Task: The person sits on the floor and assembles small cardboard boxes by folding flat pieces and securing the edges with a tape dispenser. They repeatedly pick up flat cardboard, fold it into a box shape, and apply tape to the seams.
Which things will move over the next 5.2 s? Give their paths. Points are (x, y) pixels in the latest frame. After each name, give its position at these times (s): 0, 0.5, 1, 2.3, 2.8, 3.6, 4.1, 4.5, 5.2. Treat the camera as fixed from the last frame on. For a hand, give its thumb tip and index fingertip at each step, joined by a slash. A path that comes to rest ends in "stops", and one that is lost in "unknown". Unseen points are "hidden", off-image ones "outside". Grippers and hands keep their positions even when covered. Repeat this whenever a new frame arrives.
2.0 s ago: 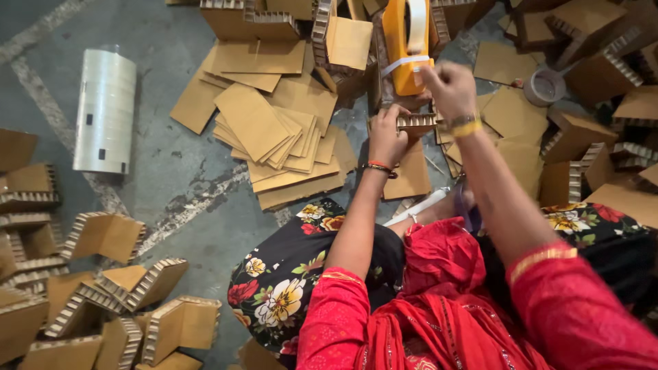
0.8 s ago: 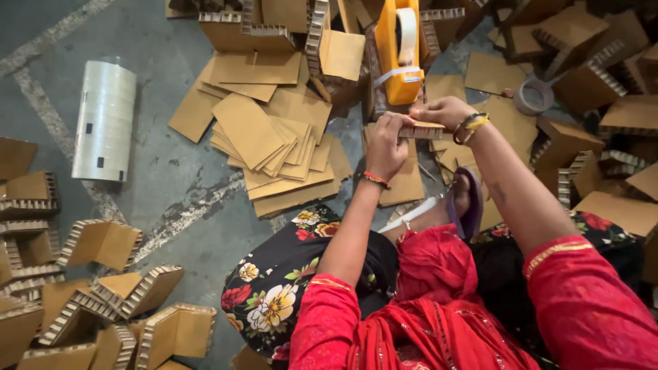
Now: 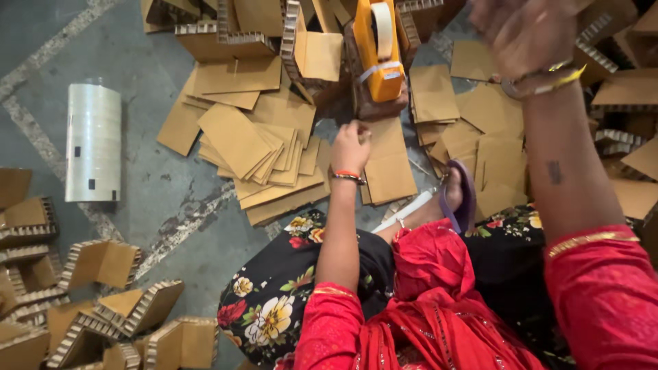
honeycomb cardboard corner piece: (552, 12) (552, 12) (542, 5) (388, 171) (389, 163) (386, 166) (391, 159) (390, 146) (393, 148)
flat brown cardboard sheet: (433, 92) (433, 92) (433, 92) (433, 92) (428, 80) (397, 161) (392, 171) (394, 161) (393, 166)
left hand: (368, 132)/(360, 124) (382, 149)/(364, 115) (379, 156)/(358, 113) (382, 159)/(379, 151) (373, 164)/(374, 148) (371, 147)/(375, 137) (375, 165)/(376, 137) (366, 145)/(375, 128) (371, 141)/(383, 122)
right hand: (513, 5)/(491, 12) (504, 41)/(516, 23) outside (389, 160)/(377, 142) (425, 105)/(441, 82) (413, 164)/(415, 147) (396, 158)/(406, 142) (401, 126)/(409, 98) (403, 137)/(412, 146)

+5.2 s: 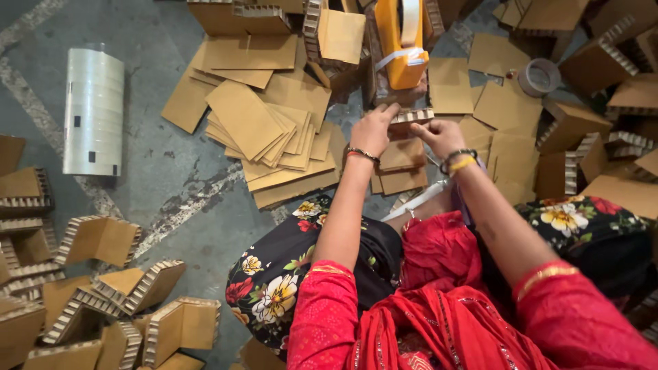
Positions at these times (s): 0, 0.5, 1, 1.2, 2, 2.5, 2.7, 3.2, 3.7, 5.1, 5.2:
honeycomb cardboard corner piece: (405, 136) (405, 137) (407, 114) (414, 112) (381, 85) (398, 135) (400, 134) (408, 129) (412, 134) (400, 119) (403, 121)
flat brown cardboard sheet: (402, 154) (402, 157) (396, 135) (394, 127) (383, 88) hidden hidden hidden hidden hidden hidden
left hand: (383, 127)/(398, 107) (384, 125)/(400, 108) (391, 118)/(404, 108) (406, 128)/(412, 114) (368, 103)/(348, 99) (382, 130)/(389, 105) (380, 127)/(395, 109) (385, 121)/(398, 106) (392, 119)/(408, 108) (387, 122)/(390, 105) (389, 124)/(394, 109)
right hand: (415, 126)/(423, 136) (414, 82)/(413, 80) (414, 87)/(426, 75) (420, 93)/(430, 85) (401, 116)/(412, 93) (414, 127)/(413, 107) (428, 63)/(425, 57) (417, 126)/(420, 140) (421, 95)/(419, 87) (421, 77)/(420, 65) (421, 45)/(422, 45)

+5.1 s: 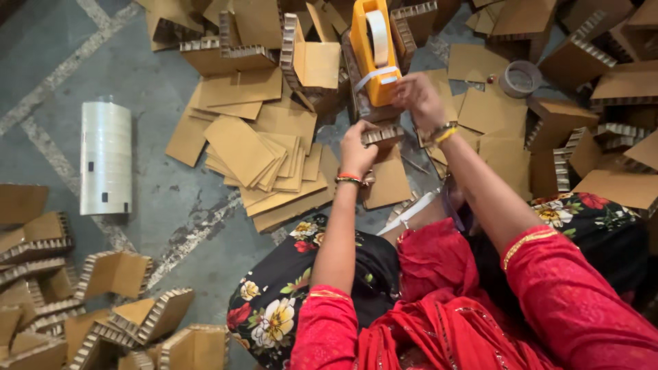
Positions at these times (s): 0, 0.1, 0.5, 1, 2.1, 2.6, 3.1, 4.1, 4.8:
honeycomb cardboard corner piece: (382, 141) (385, 143) (385, 143) (390, 142) (451, 199) hidden hidden hidden hidden
honeycomb cardboard corner piece: (575, 63) (575, 63) (575, 63) (575, 63) (575, 63) (575, 63) (565, 56) (372, 174) (375, 175)
left hand: (370, 145)/(372, 130) (373, 147)/(376, 133) (377, 144)/(380, 130) (376, 145)/(383, 129) (380, 123)/(375, 115) (356, 146)/(350, 126) (356, 152)/(343, 122) (365, 155)/(350, 127) (360, 144)/(344, 127)
right hand: (396, 102)/(394, 92) (392, 75)/(394, 75) (398, 131)/(403, 144) (394, 146)/(401, 126) (437, 154)/(433, 150) (560, 22)/(579, 11) (562, 54)/(595, 36) (391, 166)/(389, 152) (389, 162)/(378, 151)

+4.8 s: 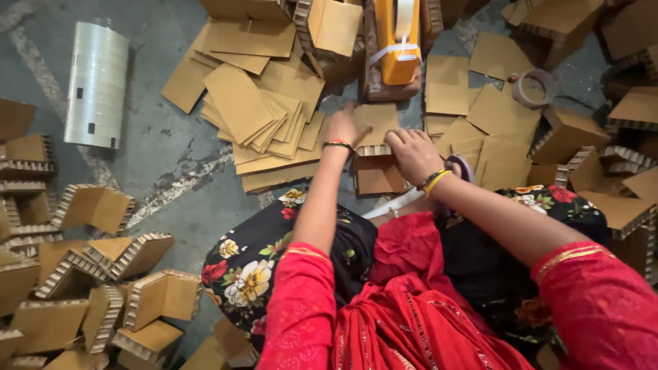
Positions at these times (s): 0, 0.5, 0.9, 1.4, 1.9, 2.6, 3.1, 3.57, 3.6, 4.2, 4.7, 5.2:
honeycomb cardboard corner piece: (379, 166) (385, 171) (389, 163) (389, 156) (389, 158) (390, 147) (397, 133) (397, 138) (399, 139) (407, 133) (377, 97) (381, 116)
flat brown cardboard sheet: (447, 84) (447, 84) (439, 79) (441, 107) (390, 174) (391, 159) (396, 146) (393, 155) (393, 157) hidden hidden (379, 132)
left hand: (369, 126)/(356, 106) (366, 159)/(376, 143) (365, 154)/(381, 139) (369, 148)/(377, 129) (367, 153)/(382, 131) (369, 138)/(379, 120) (373, 122)/(389, 102) (373, 119)/(391, 103) (374, 118)/(391, 103) (393, 126)/(405, 116) (351, 110)/(344, 98) (330, 159)/(319, 159)
right hand: (396, 153)/(388, 140) (389, 156)/(377, 138) (426, 104)/(466, 66) (443, 111)/(437, 111) (396, 155)/(402, 123) (415, 48)/(421, 44) (414, 114)/(421, 133) (410, 132)/(426, 120) (409, 132)/(427, 114) (417, 111)/(421, 108) (402, 98)/(392, 94) (393, 104)/(392, 86)

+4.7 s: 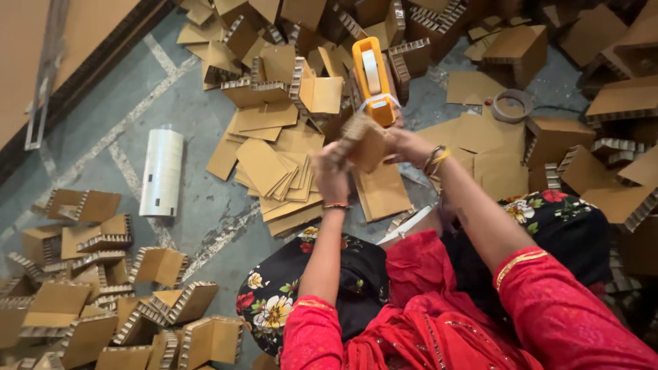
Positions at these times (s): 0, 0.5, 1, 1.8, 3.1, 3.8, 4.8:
honeycomb cardboard corner piece: (362, 143) (368, 158) (380, 164) (389, 159) (389, 143) (390, 150) (396, 147)
left hand: (344, 157)/(335, 148) (340, 201)/(332, 203) (358, 157)/(365, 142) (367, 155)/(372, 138) (380, 150)/(382, 136) (378, 155)/(374, 138) (378, 155)/(374, 134)
right hand: (388, 140)/(381, 138) (380, 146)/(376, 132) (392, 158)/(383, 141) (399, 150)/(404, 159) (404, 132)/(401, 118) (392, 150)/(393, 135) (404, 156)/(416, 137)

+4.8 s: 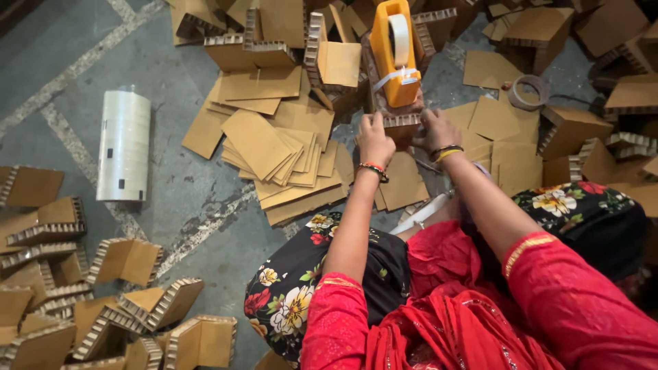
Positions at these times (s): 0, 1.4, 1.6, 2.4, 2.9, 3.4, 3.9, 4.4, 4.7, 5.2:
honeycomb cardboard corner piece: (402, 129) outside hidden hidden hidden hidden hidden hidden hidden hidden
honeycomb cardboard corner piece: (539, 36) (539, 36) (531, 5) (473, 31) (412, 167) (391, 173) (391, 180) (395, 172) (395, 167) (397, 163)
flat brown cardboard sheet: (491, 70) (491, 70) (491, 70) (491, 70) (491, 70) (491, 70) (491, 70) (491, 70) (474, 61) (449, 95)
left hand: (384, 136)/(382, 114) (367, 140)/(353, 122) (383, 157)/(368, 128) (381, 145)/(365, 119) (375, 145)/(367, 125) (374, 152)/(366, 124) (368, 125)/(378, 144) (386, 170)/(381, 153) (381, 164)/(382, 146) (376, 164)/(385, 143)
right hand: (407, 140)/(420, 120) (498, 19)/(468, 15) (511, 12)/outside (498, 39)/(519, 9) (420, 162)/(412, 121) (401, 162)/(395, 152) (397, 162)/(382, 135) (408, 127)/(399, 103) (459, 93)/(458, 76) (470, 107)/(471, 80)

